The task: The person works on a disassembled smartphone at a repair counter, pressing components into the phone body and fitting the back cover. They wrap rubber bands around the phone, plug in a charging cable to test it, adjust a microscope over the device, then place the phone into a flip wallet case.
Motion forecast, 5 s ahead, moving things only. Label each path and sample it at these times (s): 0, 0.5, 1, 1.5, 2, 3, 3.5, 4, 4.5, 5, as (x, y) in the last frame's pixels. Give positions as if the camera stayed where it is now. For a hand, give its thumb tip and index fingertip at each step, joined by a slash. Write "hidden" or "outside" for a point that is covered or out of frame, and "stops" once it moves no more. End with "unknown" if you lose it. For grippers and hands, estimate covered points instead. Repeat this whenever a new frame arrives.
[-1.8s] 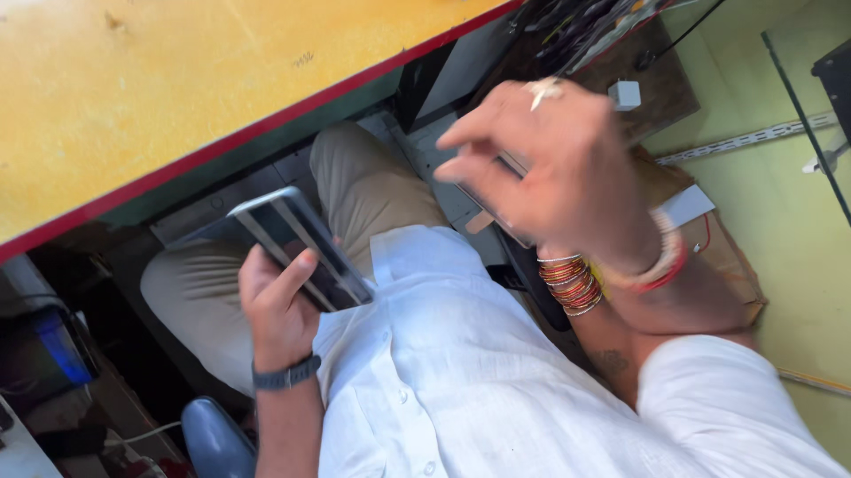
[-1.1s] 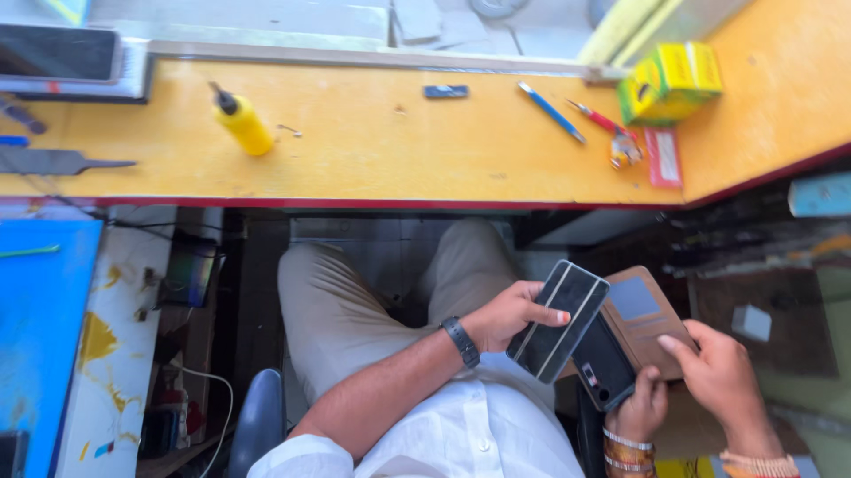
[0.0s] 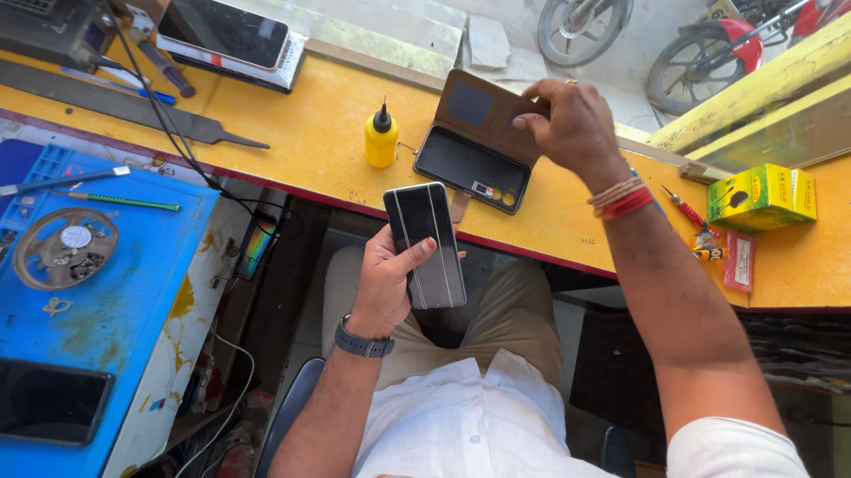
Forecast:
blue smartphone: (425, 246) (424, 269) (409, 275) (410, 276) (410, 278) (409, 277) (407, 278) (407, 273) (429, 270) (439, 292)
small SIM tray: (483, 189) (478, 191) (477, 190) (474, 191) (472, 191) (475, 177) (472, 176) (481, 173) (449, 274) (459, 297)
left hand: (432, 241)/(434, 222) (433, 272)/(428, 250) (419, 273)/(413, 254) (420, 274)/(414, 254) (419, 276)/(414, 258) (417, 275)/(404, 250) (417, 275)/(403, 251) (414, 274)/(374, 223) (446, 268)/(442, 268) (453, 288)/(451, 287)
right hand: (518, 117)/(529, 94) (488, 189)/(486, 185) (492, 189)/(487, 192) (488, 194)/(483, 194) (480, 194)/(481, 190) (487, 175)/(489, 172) (483, 179)/(484, 171) (491, 177)/(490, 175) (461, 274)/(453, 263) (466, 303)/(461, 286)

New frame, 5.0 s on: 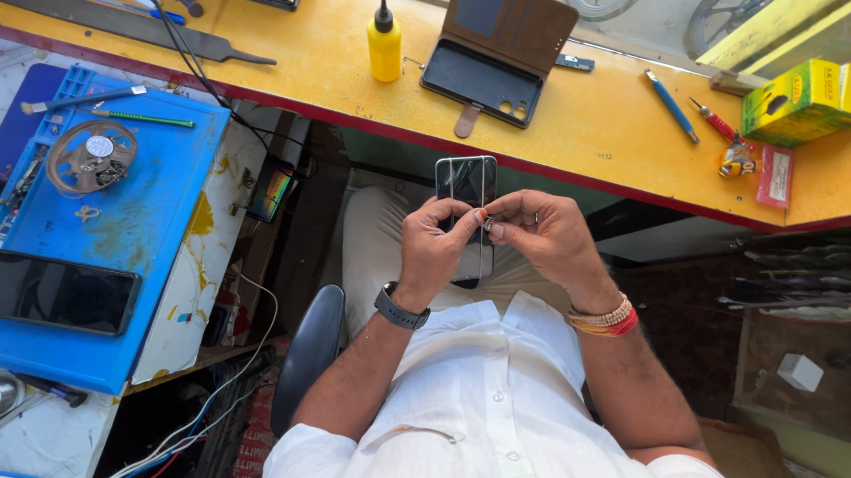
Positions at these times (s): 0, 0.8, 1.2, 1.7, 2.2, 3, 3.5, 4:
blue smartphone: (465, 218) (477, 235) (483, 223) (575, 237) (538, 303) (524, 314) stops
small SIM tray: (485, 222) (511, 230) (560, 239) (643, 204) (562, 244) (550, 283) (535, 279) (531, 277)
left hand: (479, 213)/(477, 214) (491, 233)/(491, 222) (480, 213)/(470, 190) (559, 253)/(563, 231) (541, 291)/(540, 285) (520, 300)/(523, 290) (520, 304)/(531, 292) (522, 306)/(532, 293)
right hand: (493, 228)/(487, 211) (525, 237)/(522, 232) (555, 246)/(562, 236) (643, 209)/(645, 207) (569, 253)/(568, 245) (550, 289)/(557, 272) (537, 285)/(541, 276) (535, 281)/(540, 272)

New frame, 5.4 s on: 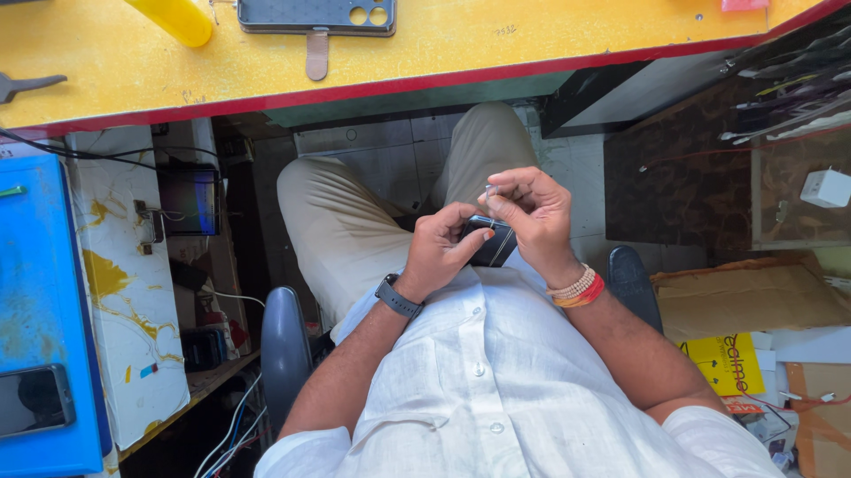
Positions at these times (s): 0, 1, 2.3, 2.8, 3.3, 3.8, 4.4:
blue smartphone: (492, 242) (487, 238) (492, 243) (489, 241) (492, 236) (468, 183) (374, 192)
left hand: (486, 234)/(484, 219) (491, 223)/(489, 207) (481, 219)/(488, 219) (475, 216)/(487, 217) (482, 218)/(493, 215) (454, 198)/(451, 187) (368, 194)/(368, 180)
right hand: (494, 200)/(495, 185) (491, 208)/(492, 202) (501, 229)/(497, 217) (495, 226)/(497, 214) (494, 221)/(490, 204) (491, 156)/(484, 126) (237, 144)/(224, 137)

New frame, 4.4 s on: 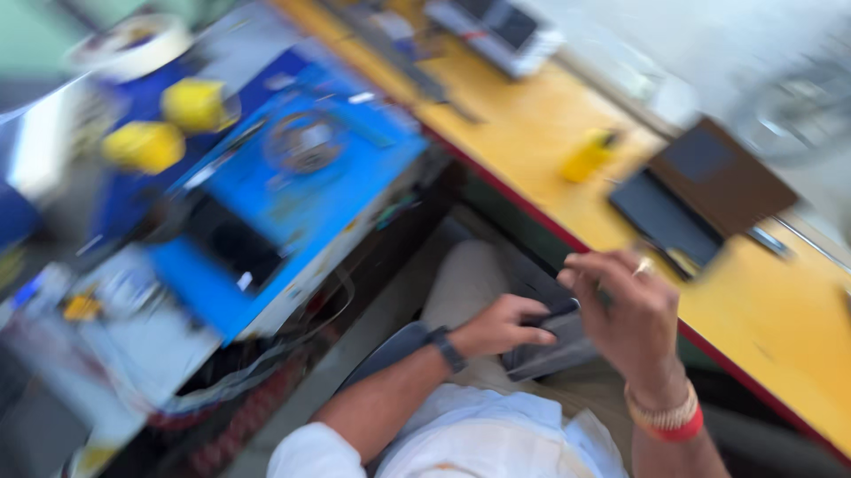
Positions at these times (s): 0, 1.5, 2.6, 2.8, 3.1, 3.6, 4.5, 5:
blue smartphone: (556, 341) (527, 352) (563, 346) (570, 359) (577, 367) (576, 381) (572, 413) (570, 380)
thin yellow rubber band: hidden (303, 194) (784, 322) (686, 351) (604, 383) (598, 396) (630, 408) (650, 415)
thin yellow rubber band: hidden (287, 189) (774, 302) stops
left hand: (554, 340)/(557, 328) (565, 303)/(570, 282) (574, 334)/(584, 327) (578, 347)/(598, 340) (584, 353)/(598, 348) (584, 367)/(605, 363) (582, 395)/(601, 390) (580, 369)/(594, 366)
right hand: (569, 270)/(570, 261) (318, 201)/(305, 194) (785, 319)/(799, 314) (690, 352)/(700, 354) (598, 385)/(600, 379) (605, 401)/(606, 393) (604, 395)/(590, 389) (742, 471)/(754, 445)

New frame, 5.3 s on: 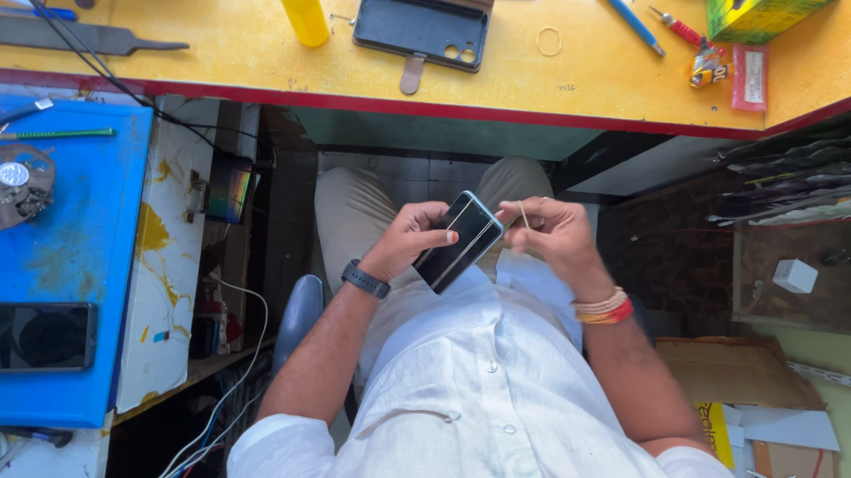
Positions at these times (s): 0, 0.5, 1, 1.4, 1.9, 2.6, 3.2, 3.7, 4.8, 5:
blue smartphone: (457, 242) (466, 263) (460, 228) (436, 207) (461, 237) (443, 203) (446, 211) (435, 215) (437, 205) (428, 222)
thin yellow rubber band: (519, 216) (486, 248) (508, 206) (473, 211) (482, 209) (452, 193) (447, 190) (467, 225) (447, 198) (427, 212)
left hand: (464, 238)/(472, 227) (467, 266)/(479, 234) (453, 209)/(452, 187) (432, 190)/(423, 168) (468, 223)/(467, 202) (434, 189)/(420, 178) (446, 195)/(431, 182) (454, 192)/(426, 179) (440, 193)/(430, 176) (426, 209)/(443, 175)
right hand: (510, 235)/(501, 208) (494, 277)/(483, 259) (546, 204)/(534, 218) (484, 247)/(483, 236) (514, 211)/(512, 218) (453, 261)/(453, 236) (447, 258)/(450, 223) (472, 262)/(470, 231) (442, 261)/(445, 246) (436, 281)/(449, 252)

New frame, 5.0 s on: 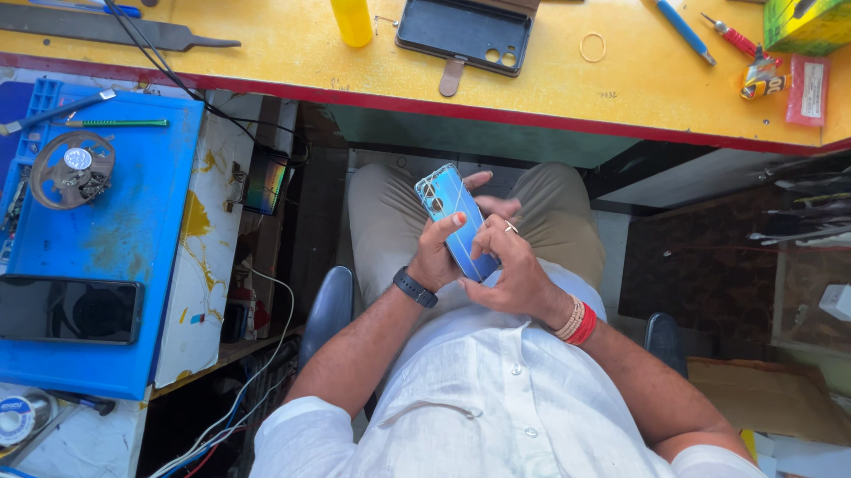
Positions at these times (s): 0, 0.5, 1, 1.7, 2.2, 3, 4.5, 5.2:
blue smartphone: (459, 223) (465, 227) (463, 215) (482, 182) (469, 206) (494, 224) (511, 237) (477, 230)
thin yellow rubber band: (459, 212) (512, 227) (502, 228) hidden hidden hidden hidden hidden
thin yellow rubber band: (592, 46) (592, 46) (592, 46) (592, 46) (592, 46) (515, 198) (522, 223) (522, 228)
left hand: (458, 210)/(476, 177) (471, 219)/(488, 197) (476, 198)/(475, 184) (500, 147)/(469, 145) (514, 193)/(462, 165) (504, 217)/(506, 189) (522, 245)/(516, 188) (471, 195)/(501, 180)
right hand: (463, 281)/(478, 254) (528, 225)/(541, 219) (505, 275)/(512, 261) (480, 298)/(478, 273) (577, 137)/(584, 132) (532, 195)/(536, 202) (528, 232)/(531, 215) (519, 268)/(540, 257)

